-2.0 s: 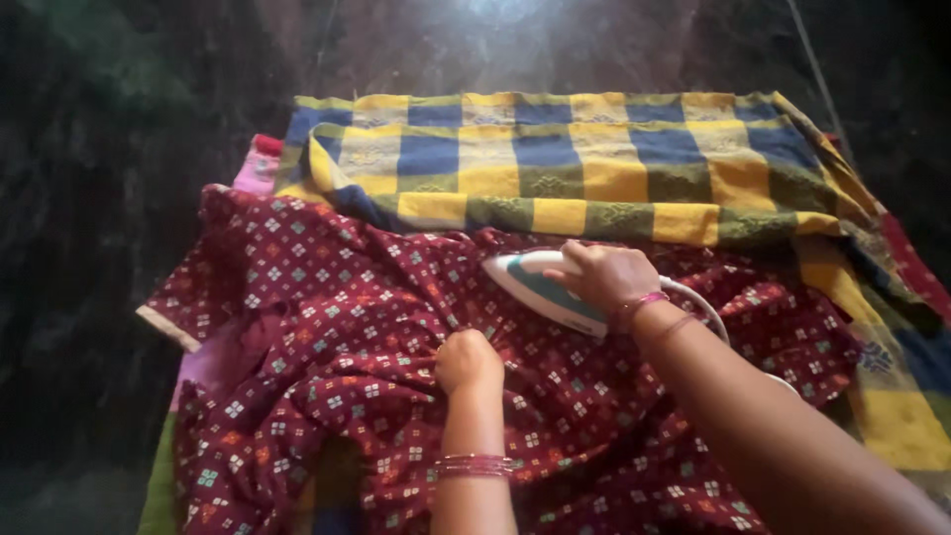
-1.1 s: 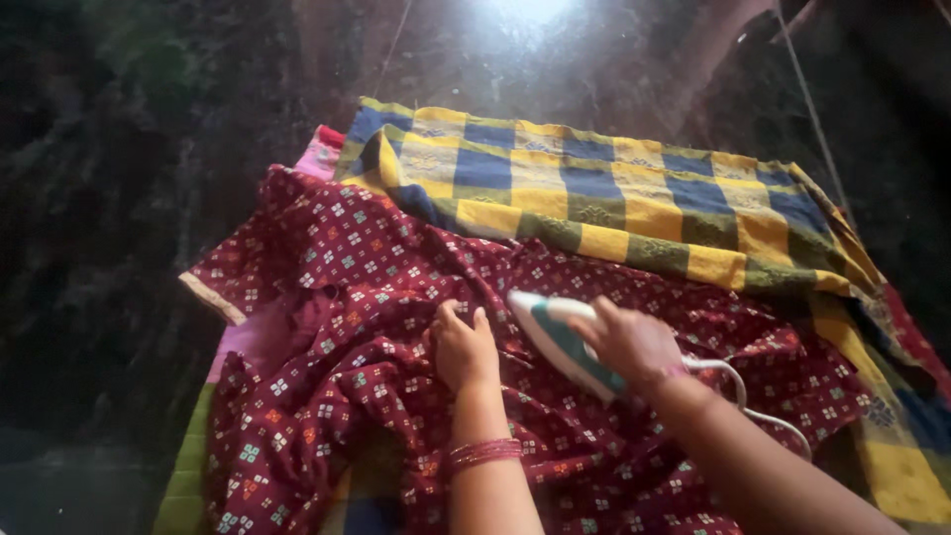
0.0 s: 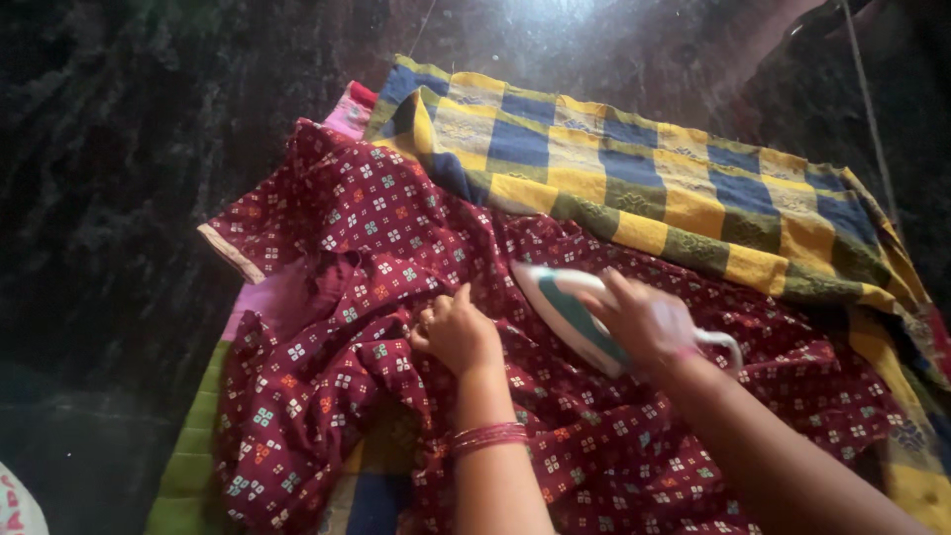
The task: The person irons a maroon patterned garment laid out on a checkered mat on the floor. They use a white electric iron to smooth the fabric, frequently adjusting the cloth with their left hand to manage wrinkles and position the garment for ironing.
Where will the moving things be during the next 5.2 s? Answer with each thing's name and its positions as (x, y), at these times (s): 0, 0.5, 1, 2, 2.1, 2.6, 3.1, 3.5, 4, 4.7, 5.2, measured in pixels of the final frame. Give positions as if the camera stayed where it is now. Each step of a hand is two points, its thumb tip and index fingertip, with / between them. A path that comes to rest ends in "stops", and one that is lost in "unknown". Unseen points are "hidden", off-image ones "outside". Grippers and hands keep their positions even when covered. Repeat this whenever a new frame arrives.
white and teal electric iron: (575, 314) (516, 277) (524, 303) (437, 289) (480, 309) (732, 340) (591, 267) (585, 370) (634, 376) (505, 305) (491, 322)
maroon patterned garment: (483, 349) (470, 342) (470, 346) (467, 339) (464, 340) (477, 349) (477, 349) (483, 335) (493, 347) (491, 356) (477, 360)
left hand: (468, 302)/(465, 284) (414, 292)/(399, 273) (417, 277)/(404, 267) (351, 289)/(321, 292) (352, 287)/(317, 295) (492, 260)/(464, 230) (526, 297)/(490, 268) (488, 286)/(476, 265) (477, 285)/(475, 259) (393, 270)/(403, 229) (320, 331)/(302, 323)
right hand: (583, 299)/(607, 287) (515, 248)/(543, 245) (529, 284)/(560, 289) (435, 273)/(452, 246) (500, 303)/(498, 280) (759, 333)/(772, 311) (590, 250)/(621, 242) (593, 373)/(615, 357) (641, 368)/(678, 368) (501, 289)/(526, 273) (467, 307)/(471, 298)

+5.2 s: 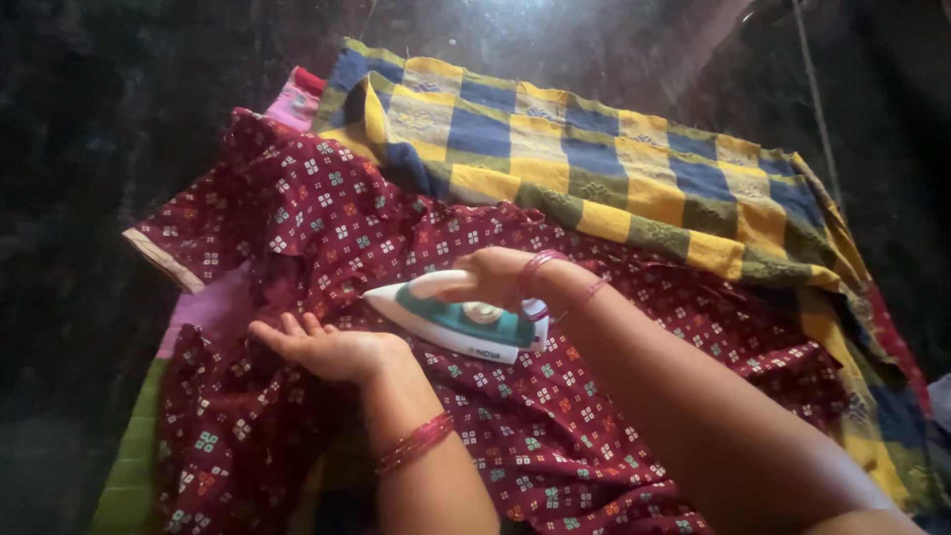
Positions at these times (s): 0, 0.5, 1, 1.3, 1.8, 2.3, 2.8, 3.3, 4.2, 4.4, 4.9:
white and teal electric iron: (461, 317) (448, 323) (606, 416) (576, 357) (685, 332) (686, 320) (583, 256) (773, 334) (934, 386) (926, 391) (934, 399)
maroon patterned garment: (446, 357) (447, 362) (435, 340) stops
left hand: (272, 332)/(252, 323) (258, 324)/(253, 315) (411, 264)/(411, 234) (472, 276)/(480, 246) (486, 279)/(484, 251) (488, 288)/(478, 260) (489, 287)/(474, 255) (487, 292)/(470, 261) (583, 317)/(576, 292) (600, 326)/(598, 306) (613, 344)/(612, 322)
right hand: (435, 302)/(439, 292) (443, 317)/(457, 308) (614, 410)/(612, 388) (576, 343)/(586, 333) (684, 309)/(695, 300) (689, 314)/(701, 300) (564, 248)/(582, 245) (765, 306)/(773, 301) (842, 387)/(834, 361) (825, 385)/(814, 368) (773, 363)/(766, 344)

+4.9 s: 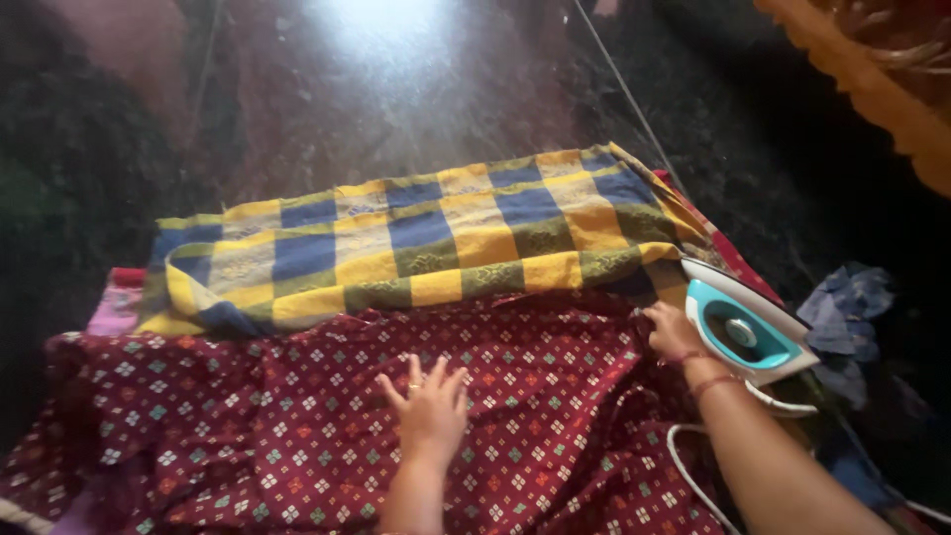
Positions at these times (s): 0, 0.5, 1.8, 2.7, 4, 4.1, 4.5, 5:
white and teal electric iron: (744, 324) (744, 324) (744, 324) (744, 324) (744, 324) (744, 324) (746, 316) (639, 295)
maroon patterned garment: (371, 424) (363, 446) (346, 469) (251, 457) (414, 299) (410, 306) (405, 317) (405, 317)
left hand: (463, 391)/(464, 367) (558, 414)/(550, 421) (546, 477)/(555, 448) outside (295, 506)/(311, 496) (296, 518)/(311, 512) (307, 507)/(319, 488) (394, 480)/(375, 431)
right hand: (651, 327)/(641, 311) (555, 498)/(551, 495) (591, 490)/(592, 443) (447, 502)/(436, 476) (629, 348)/(621, 317) (631, 334)/(621, 312) (701, 334)/(696, 307) (654, 307)/(670, 292)

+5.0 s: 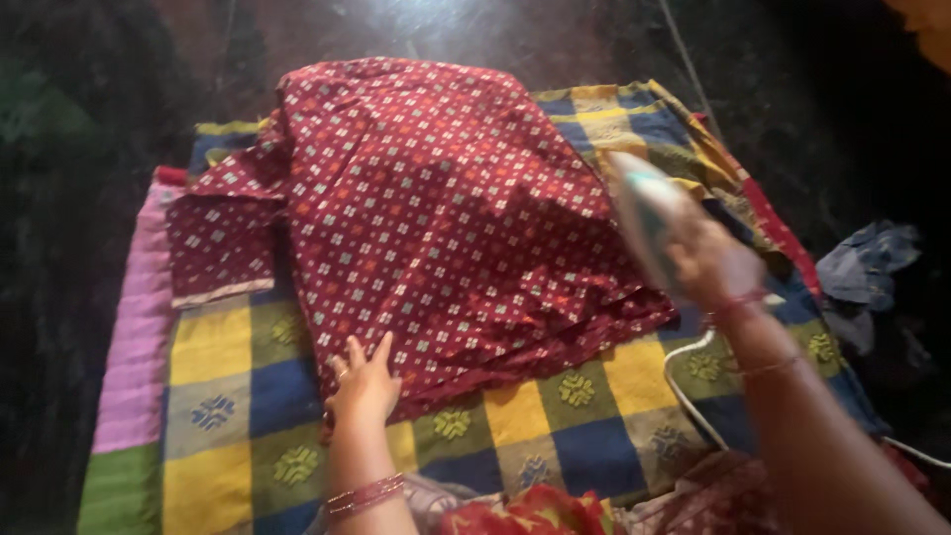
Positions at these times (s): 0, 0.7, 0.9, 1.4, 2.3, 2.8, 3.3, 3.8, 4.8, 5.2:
white and teal electric iron: (657, 220) (347, 340) (323, 428) (510, 320) (611, 245) (589, 185) (635, 306) (497, 325) (461, 358) (402, 315)
left hand: (399, 381)/(385, 336) (310, 403)/(275, 370) (295, 380)/(276, 356) (359, 377)/(339, 344) (344, 366)/(307, 317) (334, 375)/(322, 321) (339, 380)/(326, 328) (351, 409)/(317, 341) (392, 389)/(358, 346) (372, 389)/(311, 345)
right hand: (671, 244)/(690, 231) (391, 313)/(362, 273) (388, 393)/(347, 355) (558, 293)/(550, 255) (628, 237)/(641, 202) (604, 185)/(615, 145) (660, 302)/(667, 260) (538, 295)/(547, 274) (500, 335)/(496, 315) (429, 289)/(431, 283)

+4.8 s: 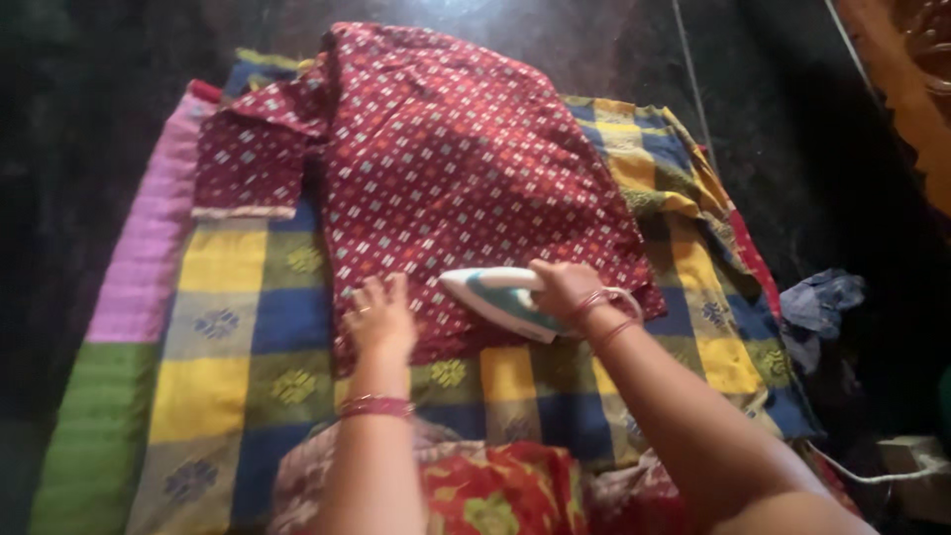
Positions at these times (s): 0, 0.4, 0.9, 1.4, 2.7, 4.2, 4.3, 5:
white and teal electric iron: (505, 299) (462, 248) (392, 300) (585, 293) (580, 296) (724, 261) stops
maroon patterned garment: (446, 186) (446, 186) (446, 186) (446, 186) (446, 186) (478, 198) (477, 197) (513, 258)
left hand: (419, 324)/(395, 278) (404, 317)/(355, 265) (299, 263)/(292, 242) (388, 319)/(367, 276) (472, 334)/(472, 313) (381, 282)/(366, 273) (378, 282)/(366, 274) (376, 344)/(359, 301)
right hand: (533, 293)/(533, 275) (481, 237)/(483, 232) (414, 296)/(412, 288) (614, 288)/(613, 279) (595, 297)/(598, 292) (636, 274)/(643, 233) (639, 277)/(632, 244) (699, 383)/(664, 364)

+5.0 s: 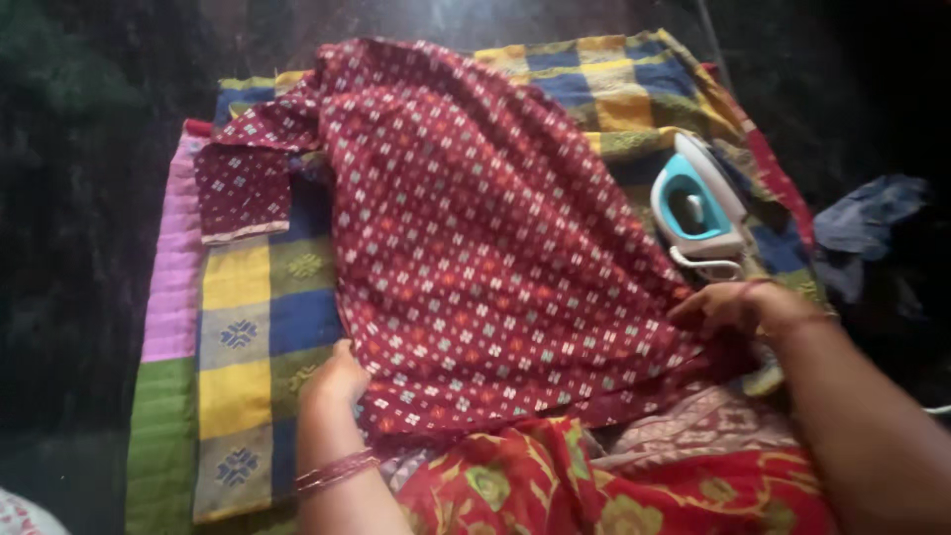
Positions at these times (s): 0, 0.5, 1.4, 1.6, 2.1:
white and teal electric iron: (697, 204) (691, 204) (577, 240) (622, 219) (541, 193)
maroon patterned garment: (483, 253) (456, 259) stops
left hand: (360, 369)/(339, 331) (484, 332)/(494, 303) (456, 325)/(401, 287) stops
right hand: (706, 338)/(667, 326) (664, 251)/(643, 218) (600, 229)/(598, 253) (626, 230)/(625, 199) (555, 190)/(553, 158)

